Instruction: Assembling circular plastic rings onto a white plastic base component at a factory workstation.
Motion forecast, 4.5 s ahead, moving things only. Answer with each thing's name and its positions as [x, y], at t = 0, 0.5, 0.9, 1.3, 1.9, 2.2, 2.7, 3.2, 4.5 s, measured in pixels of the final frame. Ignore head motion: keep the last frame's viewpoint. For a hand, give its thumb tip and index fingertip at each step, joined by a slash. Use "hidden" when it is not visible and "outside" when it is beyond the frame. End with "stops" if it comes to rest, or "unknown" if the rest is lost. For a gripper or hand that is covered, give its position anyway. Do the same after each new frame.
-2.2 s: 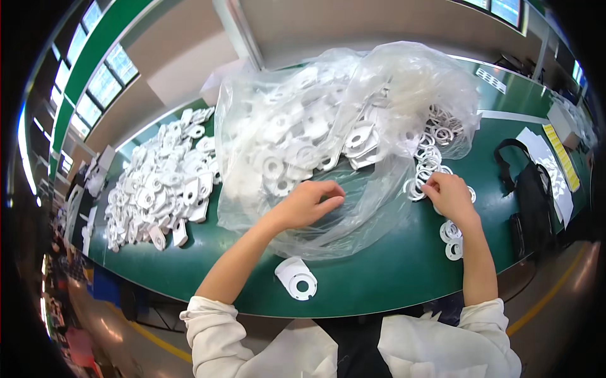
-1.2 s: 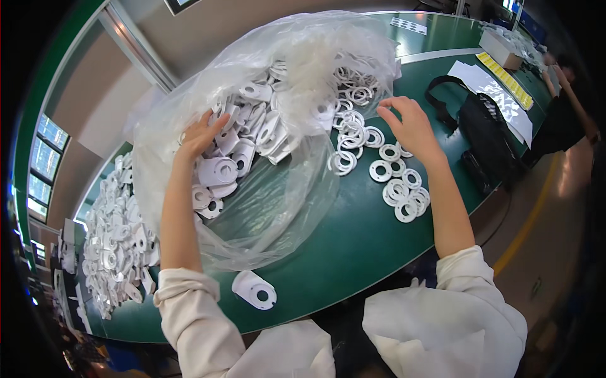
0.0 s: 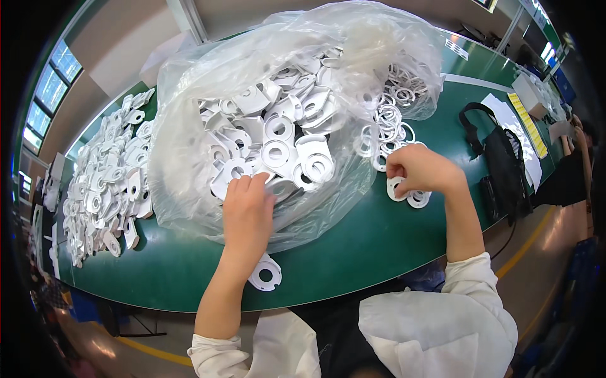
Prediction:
white plastic base: [276, 188] [312, 198] [301, 202] [305, 202] [307, 196] [306, 194] [306, 195] [310, 194] [322, 213]
flat white plastic ring: [398, 189] [343, 155] [298, 188] [302, 191] [305, 184] [303, 182] [303, 182] [307, 182] [325, 201]
thin white plastic ring: hidden hidden hidden hidden hidden [385, 112] [396, 101] [400, 91] [326, 198]
left hand: [272, 197]/[265, 177] [301, 186]/[316, 180] [294, 189]/[305, 179] [303, 194]/[308, 180] [305, 197]/[309, 175] [304, 195]/[304, 170] [305, 197]/[305, 171] [312, 204]/[309, 172] [327, 216]/[326, 189]
right hand: [401, 192]/[398, 176] [354, 156]/[368, 150] [358, 141]/[358, 127] [396, 123]/[401, 117] [406, 107]/[407, 103] [389, 119]/[387, 110] [398, 107]/[398, 99] [405, 101]/[402, 97] [329, 191]/[320, 179]

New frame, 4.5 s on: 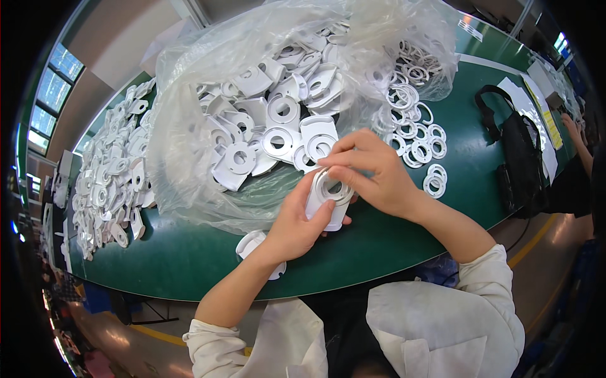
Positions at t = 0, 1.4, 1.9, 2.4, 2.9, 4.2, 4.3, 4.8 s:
white plastic base: [329, 198] [323, 176] [338, 198] [336, 208] [325, 184] hidden hidden hidden
flat white plastic ring: [332, 186] [315, 164] [332, 198] [326, 206] [322, 173] hidden hidden hidden
thin white plastic ring: [332, 183] [315, 161] [332, 197] [326, 205] [321, 171] hidden hidden hidden
white plastic base: [234, 165] [234, 165] [234, 165] [234, 165] [234, 165] [234, 165] [234, 165] [287, 158]
flat white plastic ring: hidden hidden hidden hidden [419, 150] [417, 154] [413, 153] [365, 121]
left hand: [334, 202]/[333, 173] [312, 182]/[317, 178] [317, 189]/[333, 194] [315, 191]/[310, 203] [332, 198]/[315, 176] [213, 154]/[198, 131] [249, 171]/[233, 138] [270, 152]/[280, 118]
right hand: [336, 175]/[325, 163] [337, 157]/[331, 162] [334, 182]/[328, 178] [329, 189]/[330, 187] [334, 158]/[335, 164] [425, 157]/[424, 139] [423, 157]/[423, 139] [371, 136]/[386, 129]

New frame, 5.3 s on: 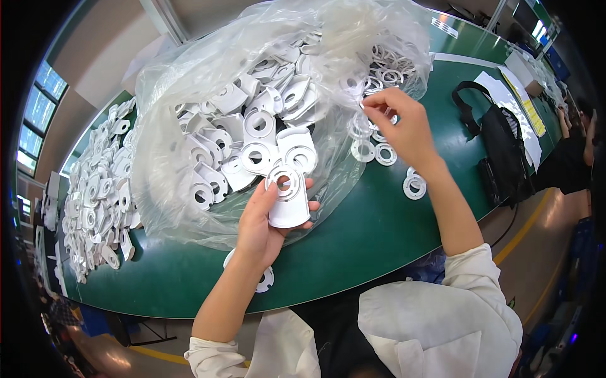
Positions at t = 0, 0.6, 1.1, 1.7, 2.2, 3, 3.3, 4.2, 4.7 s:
white plastic base: [287, 196] [302, 196] [306, 193] [316, 201] [316, 206] [317, 226] [311, 183] [309, 197] [315, 190]
flat white plastic ring: [283, 181] [300, 182] [305, 181] [317, 187] [316, 192] [320, 214] [300, 176] [298, 190] [312, 181]
thin white plastic ring: hidden [392, 96] [406, 70] [318, 187] [316, 191] [320, 213] [301, 174] [298, 188] [313, 179]
left hand: [272, 181]/[290, 171] [304, 197]/[305, 175] [312, 205]/[308, 176] [320, 215]/[316, 179] [317, 205]/[321, 183] [305, 206]/[309, 214] [300, 193]/[300, 181] [288, 183]/[288, 179] [320, 207]/[306, 189]
right hand: [365, 120]/[365, 108] [401, 94]/[401, 90] [408, 81]/[405, 76] [321, 176]/[308, 166] [318, 182]/[305, 173] [318, 200]/[323, 194] [320, 162]/[314, 166] [312, 182]/[309, 180] [310, 185]/[318, 176]

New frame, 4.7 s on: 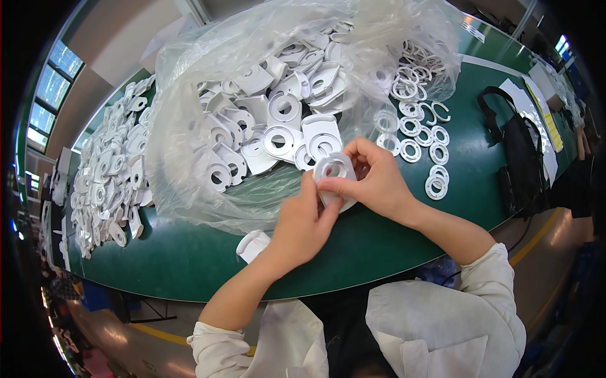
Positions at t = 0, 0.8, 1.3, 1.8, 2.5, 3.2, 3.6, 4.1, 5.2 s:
white plastic base: hidden [283, 144] [280, 145] [277, 152] [325, 203] [331, 202] [314, 186] [324, 180] [334, 204]
flat white plastic ring: hidden hidden hidden [390, 125] [401, 111] [334, 185] [307, 171] [320, 167] [337, 193]
thin white plastic ring: hidden hidden hidden hidden hidden [350, 191] [344, 178] [321, 165] [337, 191]
left hand: [339, 199]/[325, 179] [95, 162]/[97, 155] [309, 173]/[304, 149] [268, 154]/[259, 144] [282, 161]/[336, 161] [309, 167]/[347, 171] [305, 172]/[321, 162] [331, 194]/[324, 159] [329, 192]/[324, 187]
right hand: [330, 175]/[339, 167] [406, 90]/[406, 75] [399, 117]/[401, 108] [386, 137]/[393, 111] [400, 114]/[405, 104] [338, 168]/[335, 160] [350, 162]/[340, 151] [339, 161]/[335, 162] [342, 179]/[337, 176]

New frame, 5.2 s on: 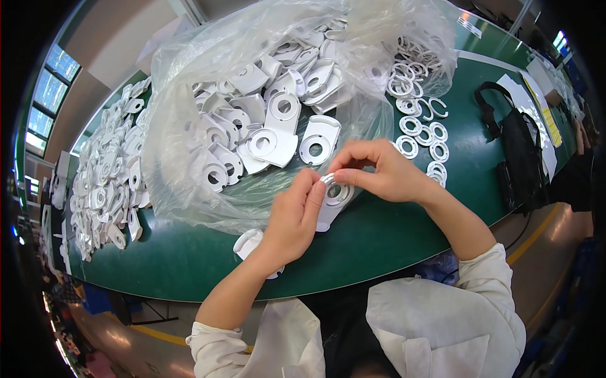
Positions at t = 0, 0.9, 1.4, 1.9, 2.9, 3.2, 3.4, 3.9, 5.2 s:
white plastic base: [331, 201] [338, 190] [334, 187] [335, 185] [329, 183] stops
flat white plastic ring: [334, 191] [328, 188] [323, 182] [332, 174] [323, 170] [323, 169] [329, 171] [318, 166] [323, 168]
thin white plastic ring: [334, 189] [328, 186] [323, 180] [332, 172] [323, 168] [323, 167] [329, 169] [318, 164] [323, 166]
left hand: [326, 189]/[321, 185] [312, 178]/[319, 188] [312, 174]/[310, 174] [332, 198]/[317, 160] [324, 198]/[314, 154] [330, 194]/[316, 148] [327, 198]/[315, 151] [325, 191]/[313, 148] [327, 192]/[318, 157]
right hand: [339, 176]/[334, 174] [330, 173]/[321, 167] [330, 167]/[328, 165] [329, 171]/[345, 167] [336, 178]/[338, 167] [329, 163]/[335, 165] [326, 171]/[333, 167] [336, 168]/[333, 156] [337, 155]/[336, 161]

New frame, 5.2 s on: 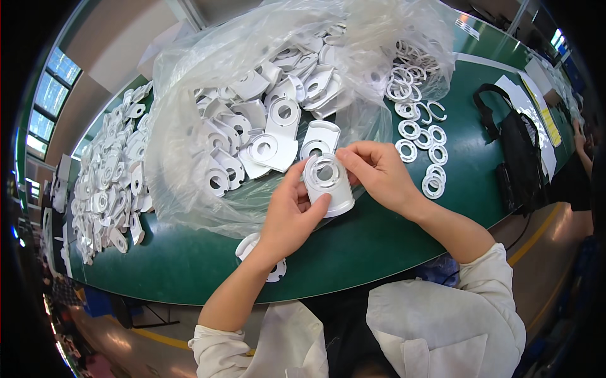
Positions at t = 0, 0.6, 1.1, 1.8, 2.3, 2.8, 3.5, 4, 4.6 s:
white plastic base: [329, 184] [328, 187] [323, 192] [320, 196] [319, 198] [332, 223] [338, 239] stops
flat white plastic ring: [324, 172] [324, 175] [327, 183] [325, 181] [331, 185] [360, 159] [363, 124] [327, 172] [315, 169]
thin white plastic ring: [324, 170] [324, 173] [328, 183] [326, 179] [385, 194] [388, 159] [392, 132] [367, 168] [355, 158]
white plastic base: [320, 139] [320, 139] [320, 139] [320, 139] [320, 139] [320, 139] [324, 141] [320, 183] [323, 182]
left hand: [328, 196]/[319, 161] [330, 195]/[325, 172] [331, 202]/[330, 177] [301, 167]/[337, 171] [301, 167]/[337, 177] [324, 193]/[330, 194] [319, 148]/[304, 131] [297, 156]/[308, 155] [312, 176]/[326, 158]
right hand: [338, 159]/[336, 165] [333, 181]/[333, 165] [337, 172]/[328, 174] [341, 170]/[331, 157] [383, 181]/[370, 179] [364, 157]/[367, 154] [368, 123]/[366, 113] [340, 163]/[341, 150] [359, 131]/[348, 129]

